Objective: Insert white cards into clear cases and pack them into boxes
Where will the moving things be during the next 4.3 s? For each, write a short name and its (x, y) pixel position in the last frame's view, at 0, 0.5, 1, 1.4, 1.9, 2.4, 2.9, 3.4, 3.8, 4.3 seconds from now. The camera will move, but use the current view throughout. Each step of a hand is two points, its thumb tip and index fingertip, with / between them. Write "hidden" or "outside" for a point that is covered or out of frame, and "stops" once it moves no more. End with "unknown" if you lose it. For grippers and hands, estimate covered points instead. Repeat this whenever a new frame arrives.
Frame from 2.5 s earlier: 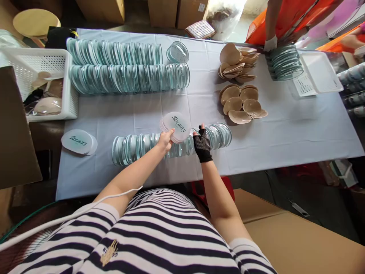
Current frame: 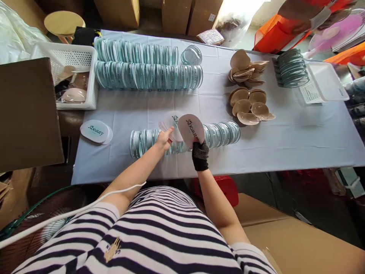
stack of white oval cards: (171, 126) (166, 121) (167, 123) (168, 124) (159, 128) (161, 126) (164, 129) (152, 118) (154, 121) (154, 122)
white oval card: (191, 130) (175, 145) hidden hidden hidden hidden hidden hidden hidden hidden
white oval card: hidden hidden hidden hidden (165, 126) (171, 125) (173, 128) (174, 160) (167, 149) hidden
left hand: (172, 127)/(171, 124) (164, 123)/(162, 120) (165, 124)/(163, 121) (166, 123)/(164, 121) (162, 128)/(161, 124) (165, 127)/(164, 125) (171, 130)/(169, 128) (152, 117)/(150, 116) (153, 120)/(152, 119) (153, 121)/(152, 120)
right hand: (193, 141)/(191, 139) (176, 155)/(178, 152) (175, 152)/(174, 152) (177, 144)/(176, 145) (174, 135)/(172, 132) (182, 142)/(179, 140) (176, 136)/(178, 127) (180, 168)/(177, 159) (167, 156)/(169, 154) (166, 156)/(165, 156)

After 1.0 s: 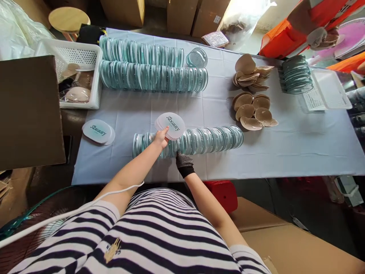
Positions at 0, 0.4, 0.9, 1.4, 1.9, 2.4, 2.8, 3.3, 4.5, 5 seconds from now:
stack of white oval cards: (171, 126) (172, 127) (163, 131) (166, 129) (169, 132) (156, 120) (158, 123) (158, 124) (147, 125) (147, 126)
white oval card: hidden hidden (169, 129) (176, 129) (177, 132) (176, 164) (170, 152) hidden hidden hidden
white oval card: hidden hidden hidden hidden hidden hidden hidden hidden (169, 165) (161, 153)
left hand: (169, 127)/(167, 123) (170, 126)/(167, 124) (166, 131)/(165, 127) (170, 130)/(168, 128) (175, 134)/(173, 131) (156, 119)/(154, 118) (157, 122)/(156, 121) (158, 123)/(156, 122) (145, 123)/(145, 123) (145, 125)/(145, 126)
right hand: (178, 155)/(177, 155) (180, 147)/(179, 149) (178, 139)/(176, 136) (186, 147)/(183, 144) (180, 141)/(182, 131) (182, 172)/(180, 162) (170, 159)/(172, 157) (168, 159)/(167, 158) (173, 174)/(172, 164) (162, 159)/(165, 159)

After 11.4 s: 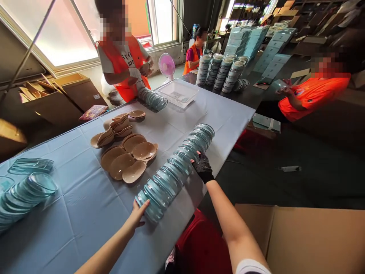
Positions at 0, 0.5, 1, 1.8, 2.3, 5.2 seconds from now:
row of clear teal-rimmed cases: (177, 169) (200, 142) (201, 117) stops
left hand: (148, 198)/(139, 196) (165, 177)/(161, 168) (160, 195)/(163, 184) (162, 198)/(163, 186) outside/(119, 269) unknown
right hand: (192, 160)/(197, 152) (182, 169)/(186, 157) (183, 135)/(185, 129) (199, 181)/(201, 175) (233, 259)/outside unknown

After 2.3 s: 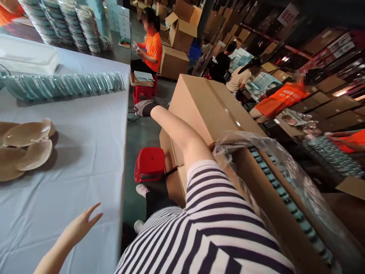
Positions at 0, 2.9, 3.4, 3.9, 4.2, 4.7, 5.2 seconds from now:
row of clear teal-rimmed cases: hidden (328, 155) (131, 135) (74, 256) outside outside outside
left hand: (100, 211)/(102, 203) (358, 94)/(310, 95) unknown

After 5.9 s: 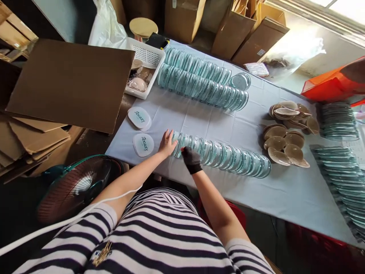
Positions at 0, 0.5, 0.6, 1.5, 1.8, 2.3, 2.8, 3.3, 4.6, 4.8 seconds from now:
left hand: (178, 141)/(175, 133) (180, 146)/(182, 138) (180, 147)/(182, 138) (188, 153)/(190, 142) unknown
right hand: (181, 149)/(182, 150) (184, 140)/(184, 139) (184, 144)/(185, 144) (195, 139)/(193, 139) (193, 157)/(192, 157) (199, 158)/(198, 158) (206, 144)/(206, 141) (207, 142)/(207, 141) (137, 104)/(140, 104) unknown

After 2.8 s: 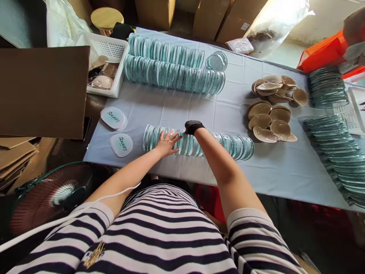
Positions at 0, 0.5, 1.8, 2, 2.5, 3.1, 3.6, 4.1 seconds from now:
large brown cardboard sheet: (40, 92) (40, 92) hidden hidden hidden outside outside (2, 94)
right hand: (185, 134)/(186, 130) (186, 132)/(187, 130) (95, 104)/(103, 103) unknown

